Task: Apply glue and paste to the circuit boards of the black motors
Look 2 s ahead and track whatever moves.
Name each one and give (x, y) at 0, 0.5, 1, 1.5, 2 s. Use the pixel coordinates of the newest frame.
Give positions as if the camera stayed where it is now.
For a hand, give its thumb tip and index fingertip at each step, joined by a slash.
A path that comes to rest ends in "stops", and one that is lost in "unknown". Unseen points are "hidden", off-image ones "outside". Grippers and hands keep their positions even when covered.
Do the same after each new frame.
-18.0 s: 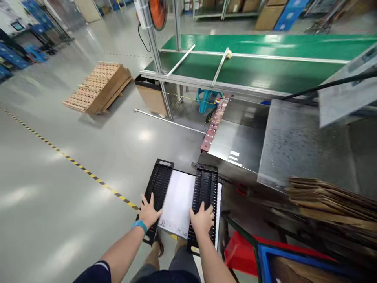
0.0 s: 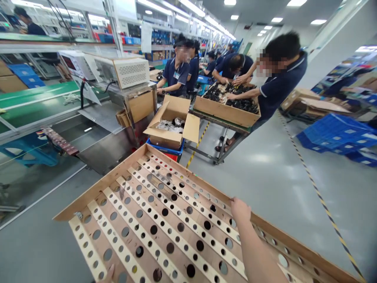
perforated wooden tray: (174, 232) (190, 244) (191, 241) (191, 253) (181, 237)
right hand: (234, 199)/(233, 202) (234, 200)/(234, 203) (232, 194)/(231, 195) (236, 200)/(236, 202) (224, 190)/(225, 192)

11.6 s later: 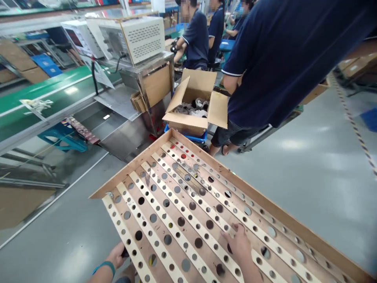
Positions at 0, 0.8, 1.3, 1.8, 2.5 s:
black slotted rack: hidden hidden hidden (103, 185) (115, 149)
black slotted rack: hidden hidden hidden (117, 188) (135, 151)
perforated wooden tray: (197, 224) (201, 233) stops

